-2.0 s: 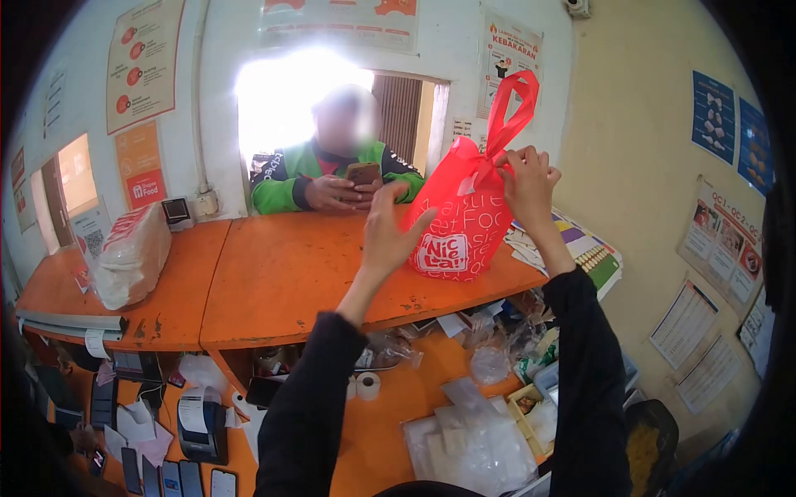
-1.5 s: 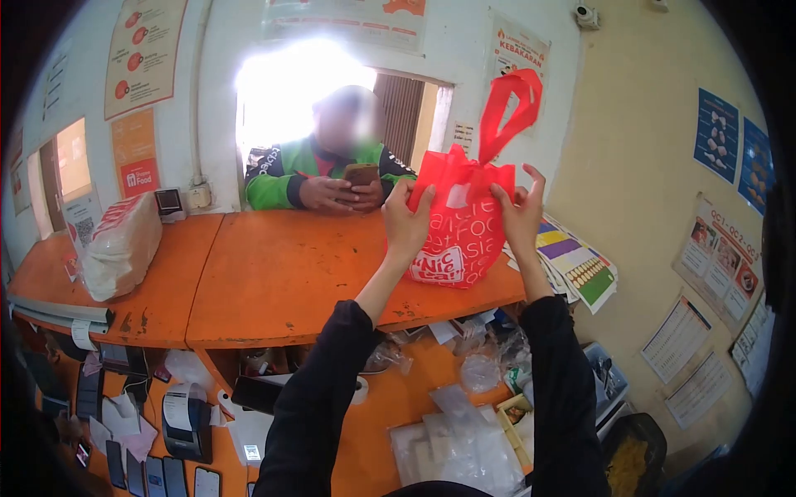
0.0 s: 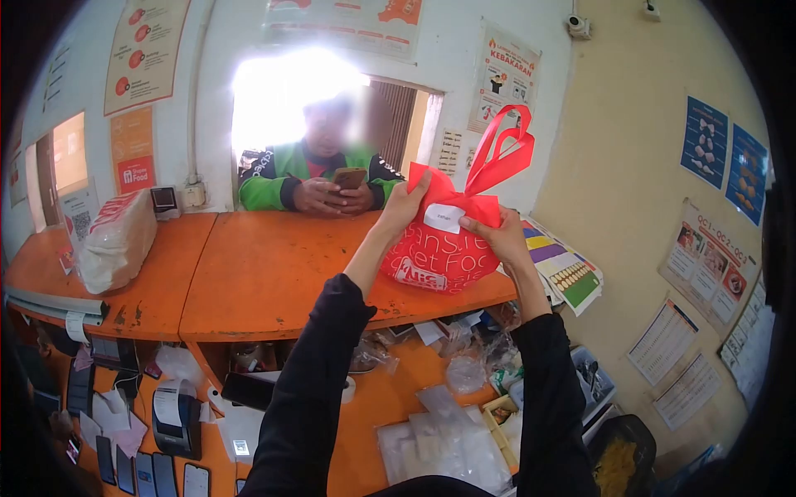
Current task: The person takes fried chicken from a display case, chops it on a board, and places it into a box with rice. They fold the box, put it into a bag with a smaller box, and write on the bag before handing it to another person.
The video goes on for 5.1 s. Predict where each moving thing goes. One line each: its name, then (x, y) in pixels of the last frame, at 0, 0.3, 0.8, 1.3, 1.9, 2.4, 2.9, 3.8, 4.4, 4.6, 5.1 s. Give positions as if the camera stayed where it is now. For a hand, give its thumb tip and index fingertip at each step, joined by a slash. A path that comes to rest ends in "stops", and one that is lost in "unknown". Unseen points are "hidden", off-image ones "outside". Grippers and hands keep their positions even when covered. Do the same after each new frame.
red printed tote bag: (443, 239) (440, 240) (437, 240) (442, 252) (437, 269) (442, 232) (450, 219) (431, 234) (415, 228) (419, 234) (408, 236)
left hand: (430, 172)/(439, 188) (439, 195)/(436, 194) (431, 189)/(432, 191) (435, 214)/(436, 208) (438, 247)/(438, 231) (370, 273)/(356, 243) (371, 283)/(360, 267) (412, 209)/(407, 190) (346, 306)/(331, 287) (347, 302)/(328, 290) (343, 300)/(325, 289)
right hand: (464, 222)/(471, 206) (470, 219)/(467, 215) (480, 206)/(493, 194) (457, 239)/(514, 205) (449, 264)/(452, 235) (472, 192)/(474, 194) (487, 156)/(482, 161) (439, 192)/(453, 182) (430, 284)/(455, 258) (437, 287)/(451, 279) (429, 352)/(459, 336)

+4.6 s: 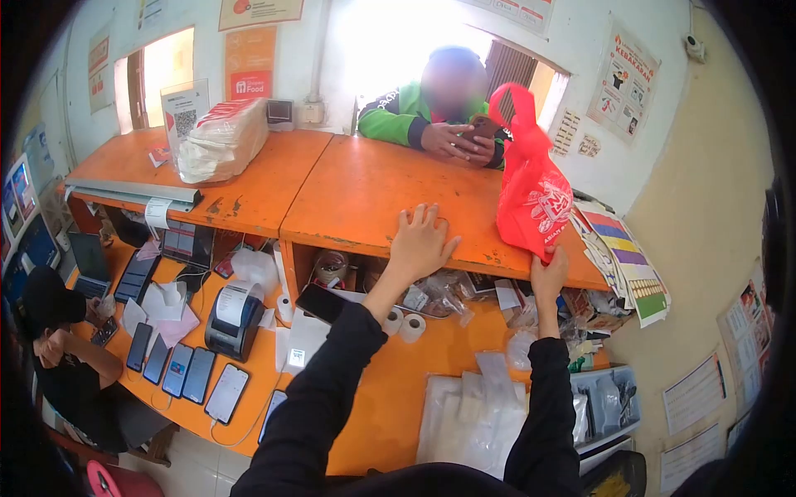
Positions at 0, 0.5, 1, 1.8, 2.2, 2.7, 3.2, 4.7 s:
red printed tote bag: (534, 196) (528, 193) (530, 195) (547, 186) (548, 193) (552, 193) (551, 180) (560, 206)
left hand: (456, 239)/(440, 224) (453, 236)/(438, 223) (480, 196)/(478, 202) (525, 185)/(534, 184) (523, 170)/(541, 172) (538, 176)/(560, 204) (540, 168)/(552, 192) (525, 207)/(527, 192)
right hand: (534, 253)/(549, 250) (516, 308)/(546, 302) (573, 219)/(565, 217) (595, 224)/(583, 211) (590, 222)/(563, 217) (591, 210)/(563, 202) (588, 225)/(584, 220) (579, 233)/(584, 223)

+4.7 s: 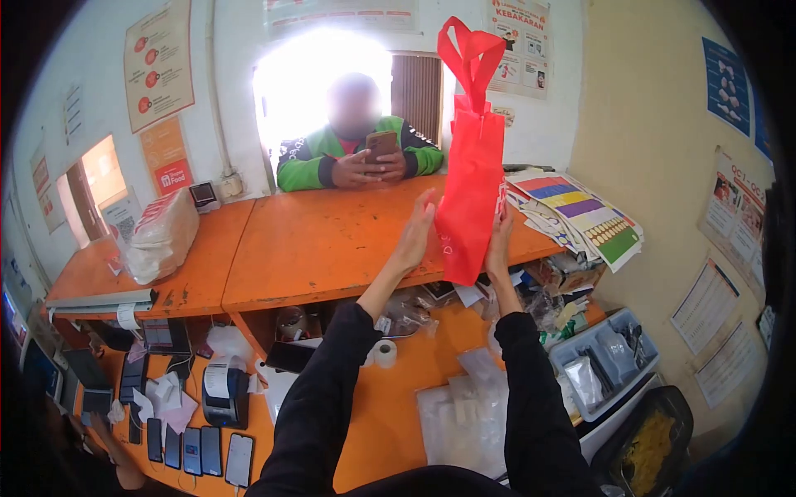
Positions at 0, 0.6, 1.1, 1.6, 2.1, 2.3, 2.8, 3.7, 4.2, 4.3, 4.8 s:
red printed tote bag: (471, 193) (491, 186) (488, 185) (486, 182) (472, 348) (402, 448) (359, 462) (349, 453) (350, 452) (355, 452) (374, 456)
left hand: (430, 208)/(432, 193) (467, 231)/(451, 203) (467, 226)/(450, 197) (461, 223)/(454, 197) (431, 418)/(432, 399) (393, 487)/(391, 476) outside/(332, 484) (307, 445)/(314, 448) (321, 445)/(326, 438) (324, 445)/(331, 441) (333, 446)/(337, 436)
right hand: (498, 212)/(506, 197) (526, 242)/(506, 233) (528, 249)/(509, 242) (528, 255)/(512, 247) (499, 366)/(487, 353) (421, 428)/(410, 421) (402, 421)/(393, 415) (390, 431)/(390, 437) (390, 422)/(387, 427) (394, 423)/(390, 426) (364, 444)/(388, 414)

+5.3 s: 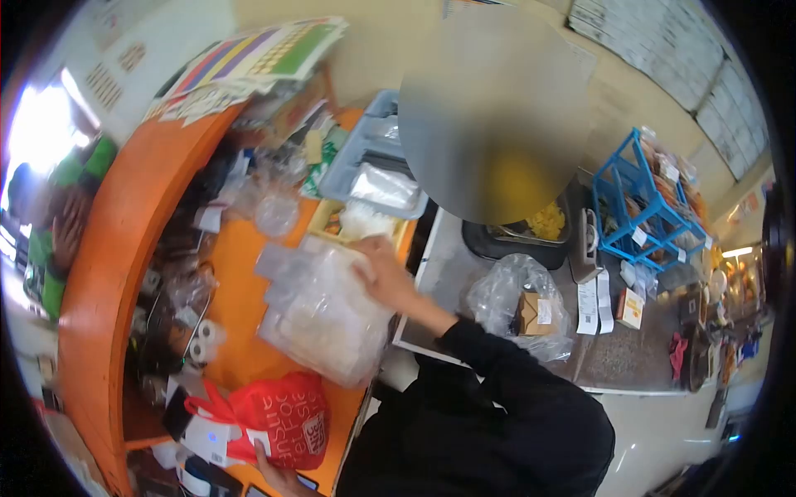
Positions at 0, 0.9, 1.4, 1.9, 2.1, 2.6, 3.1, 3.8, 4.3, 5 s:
red printed tote bag: (276, 420) (272, 419) (275, 409) (278, 416) (277, 418) (216, 376) (227, 465) (249, 445) (250, 427) (263, 424)
white marker pen: hidden hidden hidden hidden hidden hidden outside (307, 470) (265, 405) (254, 380)
left hand: (257, 441)/(253, 429) (258, 439)/(248, 434) (254, 435)/(243, 424) (242, 443)/(239, 433) outside outside outside (296, 464)/(298, 475) (249, 434)/(224, 444) (254, 434)/(243, 434)
right hand: (353, 267)/(352, 246) (579, 212)/(580, 208) (318, 344)/(284, 330) (258, 439)/(214, 402) (253, 436)/(211, 392) (183, 410)/(167, 363) outside/(189, 472) (290, 495)/(286, 487) (267, 396)/(259, 405) (243, 388)/(240, 375)

